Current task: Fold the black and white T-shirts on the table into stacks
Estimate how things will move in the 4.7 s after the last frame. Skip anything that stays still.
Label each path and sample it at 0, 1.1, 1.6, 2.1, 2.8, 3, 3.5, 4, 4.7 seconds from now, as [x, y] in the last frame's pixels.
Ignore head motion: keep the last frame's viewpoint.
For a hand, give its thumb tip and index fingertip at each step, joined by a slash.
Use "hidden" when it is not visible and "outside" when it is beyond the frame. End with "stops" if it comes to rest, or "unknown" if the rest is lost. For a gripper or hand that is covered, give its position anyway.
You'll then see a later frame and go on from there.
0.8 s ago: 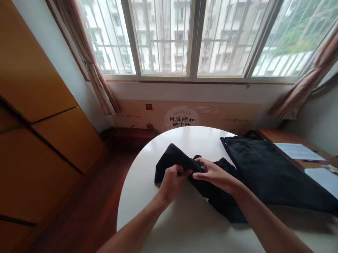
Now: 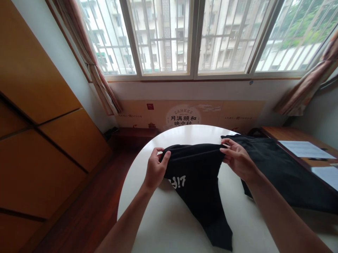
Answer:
black T-shirt with white lettering: [198, 179] [168, 158] [168, 152] [167, 152] [170, 150] stops
plain black T-shirt: [277, 172] [277, 172] [267, 169] [261, 167] [255, 155] [231, 142] [224, 141] [201, 177] [207, 176]
left hand: [173, 155]/[168, 154] [173, 153]/[163, 140] [167, 144]/[161, 136] [166, 145]/[160, 138] [200, 151]/[198, 147] [218, 156]/[217, 158] [212, 150]/[208, 152] [192, 146]/[188, 149] [195, 160]/[194, 151]

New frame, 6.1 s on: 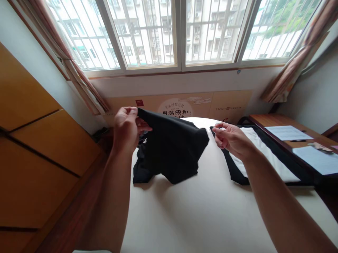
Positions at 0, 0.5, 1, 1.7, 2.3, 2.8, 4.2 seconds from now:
plain black T-shirt: [172, 146] [155, 152] [146, 147] [123, 152] stops
white T-shirt: [264, 156] [264, 156] [252, 152] hidden [167, 132] [143, 138] [138, 150]
plain black T-shirt: [237, 174] [237, 174] [237, 174] [237, 174] [237, 174] [237, 174] [180, 134]
left hand: [137, 106]/[135, 111] [159, 123]/[157, 125] [166, 140]/[168, 134] [202, 141]/[200, 136] [175, 112]/[175, 121] [134, 105]/[136, 109] [175, 116]/[176, 119]
right hand: [212, 129]/[215, 130] [234, 137]/[239, 138] unknown

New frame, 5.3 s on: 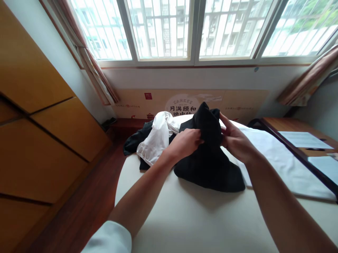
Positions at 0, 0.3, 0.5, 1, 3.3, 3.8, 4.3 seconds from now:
plain black T-shirt: [207, 155] [207, 154] [208, 156] [213, 140] [165, 146] [164, 142] [154, 137]
white T-shirt: [277, 163] [277, 163] [277, 163] [277, 163] [277, 163] [255, 151] hidden
left hand: [202, 141]/[201, 142] [198, 128]/[195, 131] [201, 132]/[201, 136] [180, 113]/[183, 116] [169, 131]/[151, 122] [165, 141]/[159, 124] [232, 153]/[221, 142]
right hand: [215, 139]/[215, 112] [209, 139]/[216, 141] [207, 142]/[212, 140] [230, 125]/[234, 127] [254, 154]/[258, 154] [256, 135]/[257, 142] [247, 108]/[241, 115]

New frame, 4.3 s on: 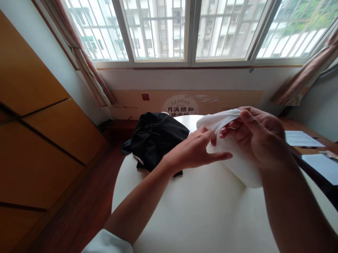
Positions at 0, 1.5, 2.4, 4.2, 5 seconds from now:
white T-shirt: hidden [204, 153] [200, 156] [223, 150] [229, 151]
left hand: [228, 154]/[217, 143] [181, 115]/[178, 125] [189, 120]/[188, 128] [210, 153]/[204, 147] [186, 137]/[185, 131]
right hand: [241, 109]/[236, 117] [233, 127]/[233, 128] [197, 134]/[193, 123] [264, 108]/[273, 86] unknown

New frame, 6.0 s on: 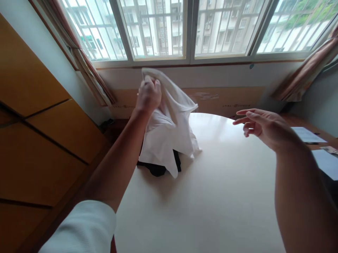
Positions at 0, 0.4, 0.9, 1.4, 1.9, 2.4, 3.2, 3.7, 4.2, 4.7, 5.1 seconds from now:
white T-shirt: [168, 126] [172, 137] [172, 133] [175, 130] stops
left hand: [158, 81]/[154, 81] [168, 131]/[156, 120] [166, 141]/[150, 131] [206, 180]/[208, 164] [211, 203]/[207, 167] unknown
right hand: [244, 113]/[238, 114] [222, 128]/[221, 129] [214, 163]/[210, 158] [212, 177]/[205, 164] [210, 200]/[204, 167] [210, 198]/[204, 168] stops

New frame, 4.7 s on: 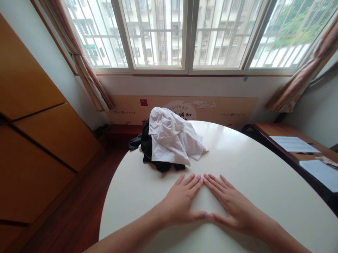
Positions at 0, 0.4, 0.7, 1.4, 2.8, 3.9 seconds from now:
white T-shirt: [173, 138] [173, 138] [173, 138] [176, 138] [217, 174] [214, 209]

